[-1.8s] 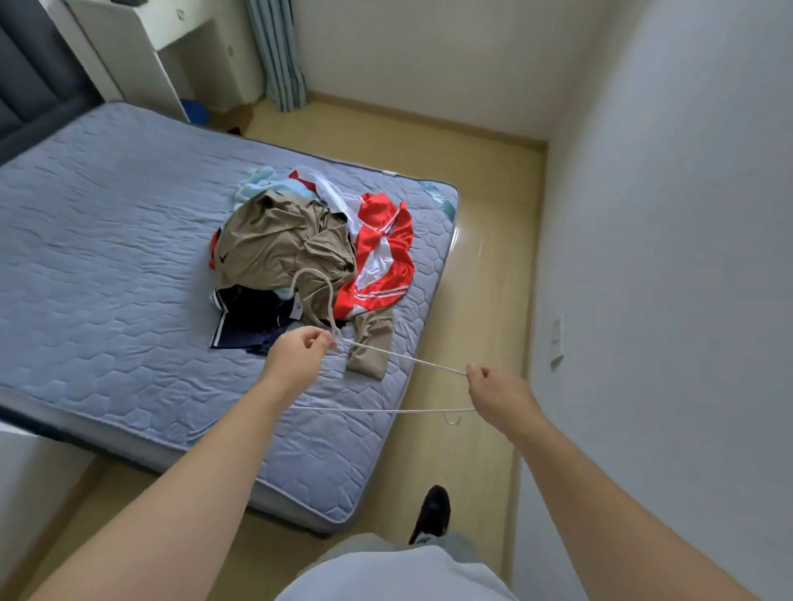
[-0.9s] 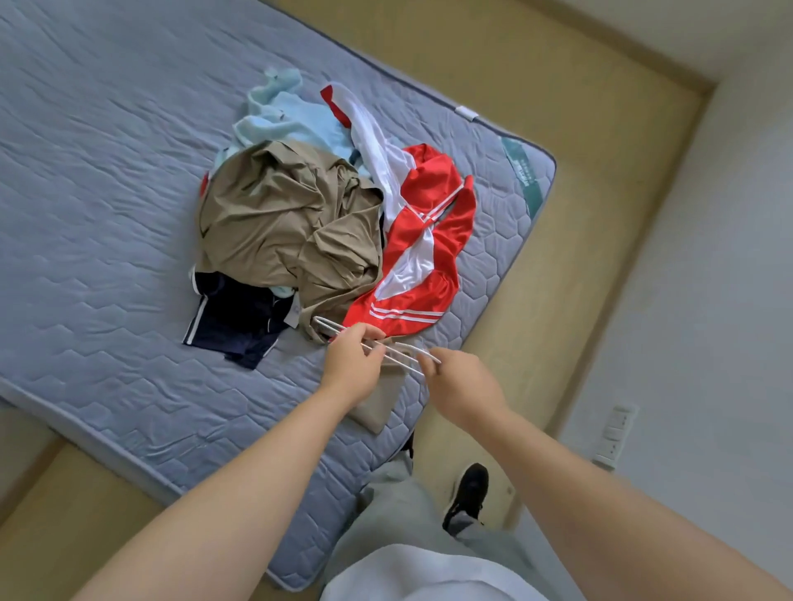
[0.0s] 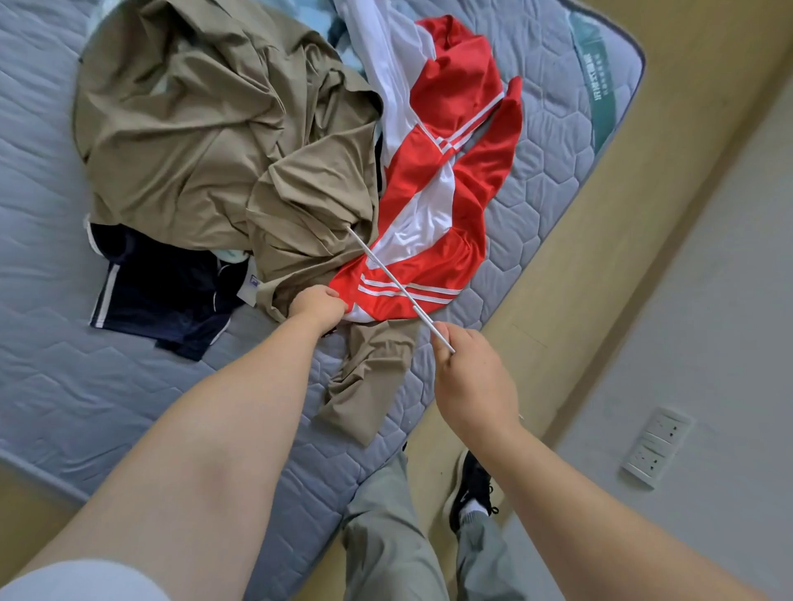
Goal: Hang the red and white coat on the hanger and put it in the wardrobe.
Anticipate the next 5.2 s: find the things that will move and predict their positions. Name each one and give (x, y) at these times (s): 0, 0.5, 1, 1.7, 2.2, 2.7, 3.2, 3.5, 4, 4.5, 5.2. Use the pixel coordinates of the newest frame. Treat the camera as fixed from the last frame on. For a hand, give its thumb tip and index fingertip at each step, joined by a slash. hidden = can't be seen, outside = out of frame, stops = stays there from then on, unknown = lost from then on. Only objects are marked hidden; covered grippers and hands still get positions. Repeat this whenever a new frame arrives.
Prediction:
white wire hanger: (428, 320) (442, 314) (552, 371) hidden hidden hidden hidden hidden hidden hidden hidden
red and white jacket: (428, 186) (433, 178) (383, 198) outside outside outside outside outside outside outside outside
left hand: (345, 307)/(341, 297) (369, 325)/(366, 306) (269, 389)/(270, 389) unknown
right hand: (442, 331)/(435, 355) (462, 331)/(456, 357) (641, 370)/(552, 386) unknown

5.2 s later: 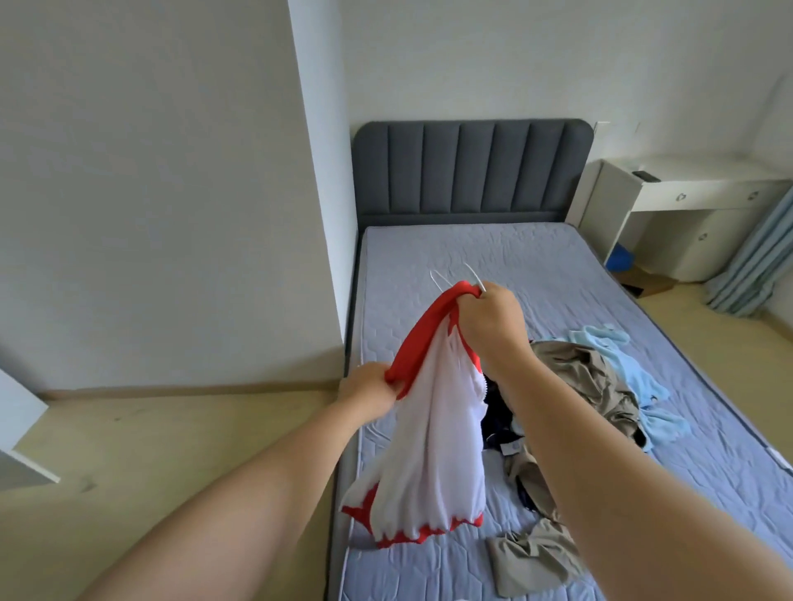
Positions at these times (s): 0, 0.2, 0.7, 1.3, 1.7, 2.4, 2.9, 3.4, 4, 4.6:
white wire hanger: (475, 280) (497, 282) (551, 285) (554, 327) (484, 372) (381, 393) (387, 440) (430, 459) (402, 380) (317, 357)
red and white jacket: (431, 427) (451, 421) (466, 414) (448, 415) (401, 440) (332, 420) (353, 418) (369, 411) (336, 402) (309, 408)
left hand: (401, 379)/(398, 393) (394, 364)/(398, 376) (408, 404)/(403, 399) (401, 341)/(396, 339) (387, 341)/(381, 339) (306, 297)/(289, 313) (368, 318)/(346, 320) (380, 327)/(365, 342) (372, 314)/(323, 324) (270, 316)/(221, 321)
right hand: (471, 302)/(468, 313) (491, 305)/(487, 315) (544, 303)/(540, 316) (539, 342)/(538, 359) (489, 328)/(487, 324) (392, 388)/(382, 375) (366, 344)/(372, 353) (390, 317)/(383, 328) (392, 414)/(396, 412) (369, 335)/(393, 334)

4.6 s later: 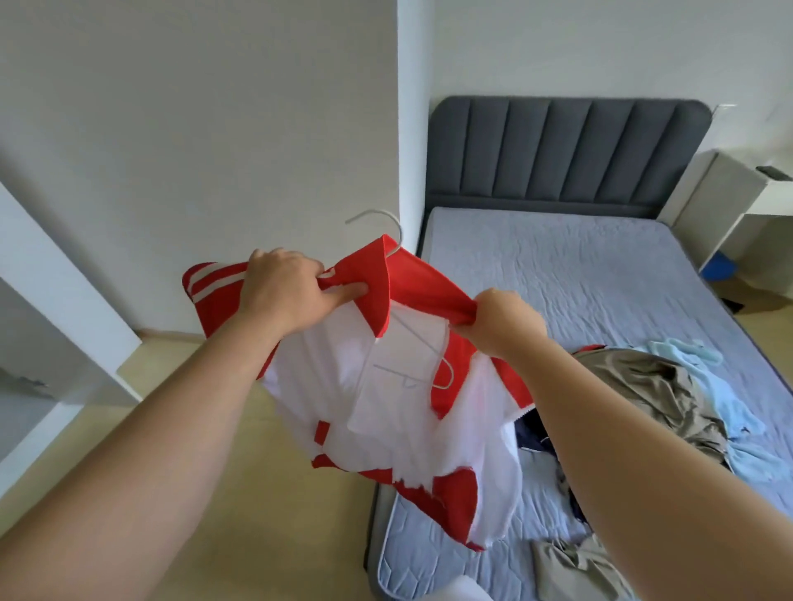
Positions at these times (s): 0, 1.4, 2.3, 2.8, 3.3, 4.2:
white wire hanger: (403, 335) outside outside outside outside outside
red and white jacket: (390, 384) (1, 504) outside outside outside outside
left hand: (364, 289)/(314, 288) outside outside outside outside outside
right hand: (455, 319)/(480, 321) outside outside outside outside outside

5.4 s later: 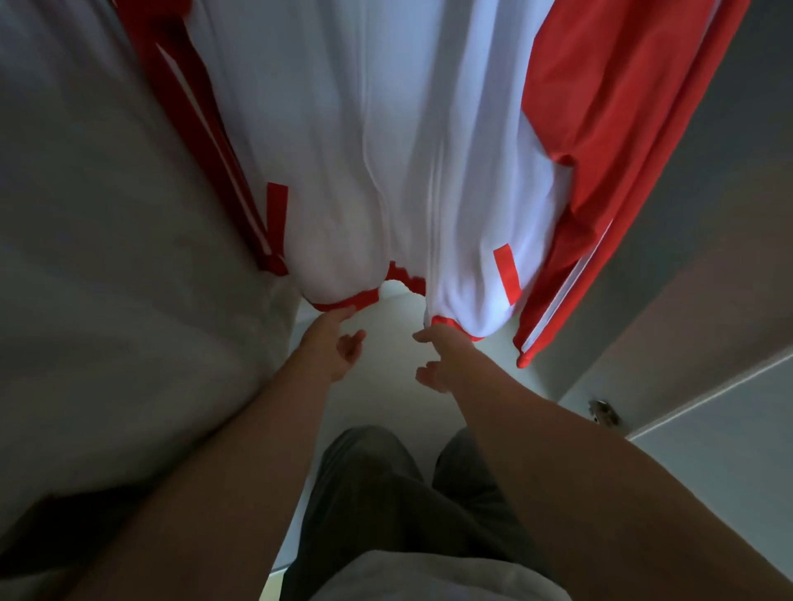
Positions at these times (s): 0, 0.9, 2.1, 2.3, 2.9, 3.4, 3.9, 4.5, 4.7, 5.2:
red and white jacket: (415, 155) (425, 198) (412, 199) (406, 200) (408, 179) (413, 174) (405, 186) stops
left hand: (360, 309)/(350, 322) (379, 298)/(378, 303) (384, 328)/(382, 332) (380, 323)/(378, 323) (369, 303)/(362, 307) (345, 314)/(342, 303) (353, 319)/(347, 310) (355, 320)/(348, 307) (356, 324)/(348, 313) (349, 333)/(350, 316)
right hand: (410, 339)/(430, 342) (412, 346)/(412, 337) (401, 381)/(395, 364) (393, 371)/(386, 363) (376, 347)/(385, 341) (359, 335)/(368, 341) (353, 339)/(363, 358) (354, 339)/(363, 357) (355, 334)/(366, 354) (348, 336)/(365, 348)

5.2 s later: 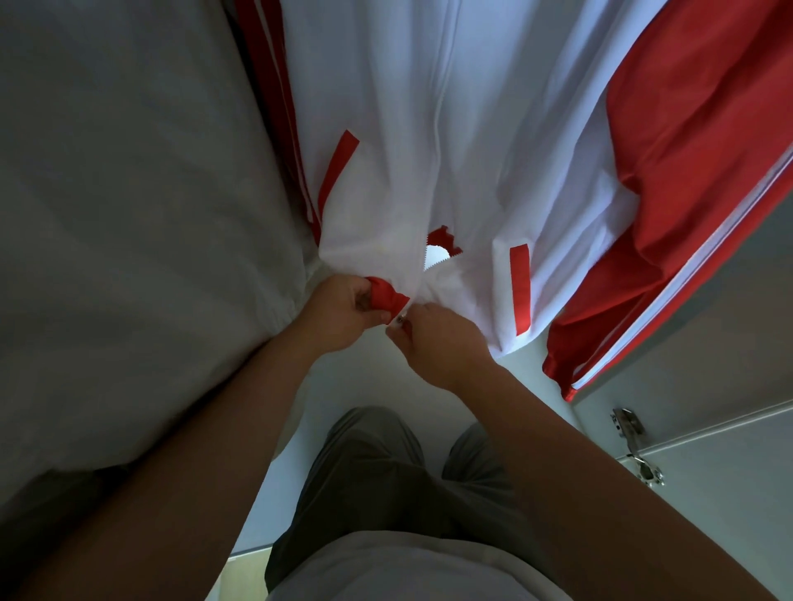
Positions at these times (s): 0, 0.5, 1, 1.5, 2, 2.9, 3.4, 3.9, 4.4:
red and white jacket: (471, 167) (472, 171) (470, 156) (485, 122) (510, 51) outside outside outside outside
left hand: (387, 318)/(389, 300) (382, 333)/(371, 338) (410, 294)/(402, 306) (420, 262)/(408, 277) (448, 198)/(428, 219) outside/(494, 30) outside outside outside
right hand: (388, 321)/(403, 334) (424, 281)/(421, 290) (420, 289)/(424, 301) (429, 199)/(445, 237) (457, 101)/(480, 153) outside unknown

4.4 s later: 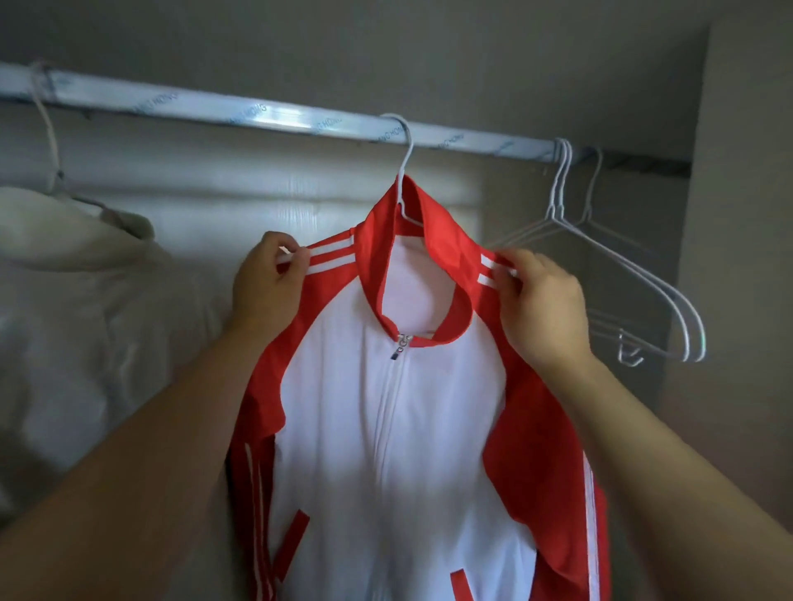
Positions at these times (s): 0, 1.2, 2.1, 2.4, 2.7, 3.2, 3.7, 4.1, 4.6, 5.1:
white wire hanger: (403, 208) (403, 208) (403, 208) (403, 208) (403, 208) (403, 208) (403, 208) (364, 173) (202, 145) (167, 111)
red and white jacket: (409, 415) (403, 411) (406, 413) (393, 408) (388, 394) (405, 404) (397, 404) (390, 418) (273, 489) (216, 441)
left hand: (303, 251)/(303, 255) (320, 228)/(311, 262) (308, 221)/(292, 261) (305, 221)/(288, 258) (305, 229)/(298, 253) (271, 243)/(271, 269) (277, 211)/(283, 257) (357, 187)/(362, 208) (224, 181)/(222, 195) (181, 171)/(172, 203)
right hand: (503, 271)/(499, 253) (497, 278)/(515, 252) (577, 257)/(537, 266) (447, 234)/(449, 240) (449, 215)/(456, 237) (465, 221)/(484, 261) (476, 229)/(492, 259) (439, 257)/(447, 276) (239, 278)/(255, 294) (179, 250)/(203, 282)

